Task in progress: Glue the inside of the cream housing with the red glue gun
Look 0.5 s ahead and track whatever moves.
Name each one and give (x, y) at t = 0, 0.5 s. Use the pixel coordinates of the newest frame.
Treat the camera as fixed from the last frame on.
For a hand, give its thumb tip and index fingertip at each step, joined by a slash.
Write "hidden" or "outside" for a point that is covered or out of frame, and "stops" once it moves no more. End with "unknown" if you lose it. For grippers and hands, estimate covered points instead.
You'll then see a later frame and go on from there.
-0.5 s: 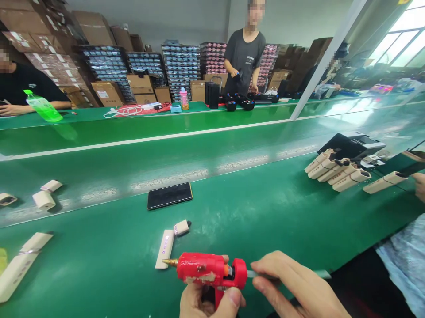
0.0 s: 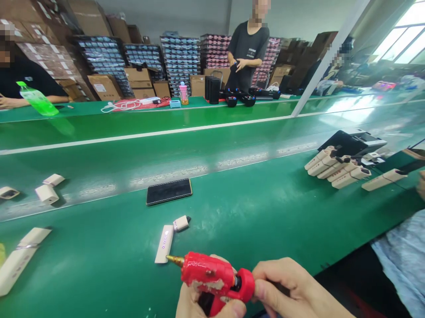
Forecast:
red glue gun: (214, 277) (212, 256)
translucent glue stick: (256, 289) (241, 270)
right hand: (247, 280)/(258, 317) (240, 267)/(247, 298)

